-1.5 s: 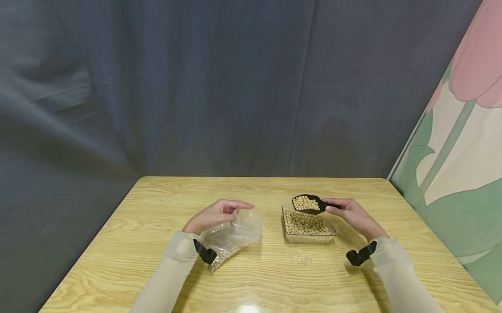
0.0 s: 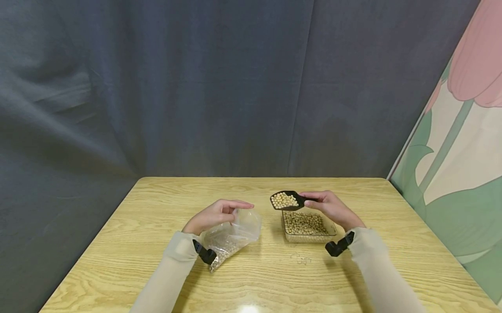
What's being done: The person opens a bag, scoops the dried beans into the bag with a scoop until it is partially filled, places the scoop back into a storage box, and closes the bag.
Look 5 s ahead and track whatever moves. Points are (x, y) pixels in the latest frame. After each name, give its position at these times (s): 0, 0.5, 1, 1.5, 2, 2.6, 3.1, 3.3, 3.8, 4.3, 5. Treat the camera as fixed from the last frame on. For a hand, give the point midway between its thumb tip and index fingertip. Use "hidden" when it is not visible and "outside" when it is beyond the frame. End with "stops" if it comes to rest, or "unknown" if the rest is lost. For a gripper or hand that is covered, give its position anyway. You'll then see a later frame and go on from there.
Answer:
black plastic scoop: (289, 201) (278, 205) (271, 208) (268, 211) stops
right hand: (306, 198) (297, 201) (289, 204) (285, 206) stops

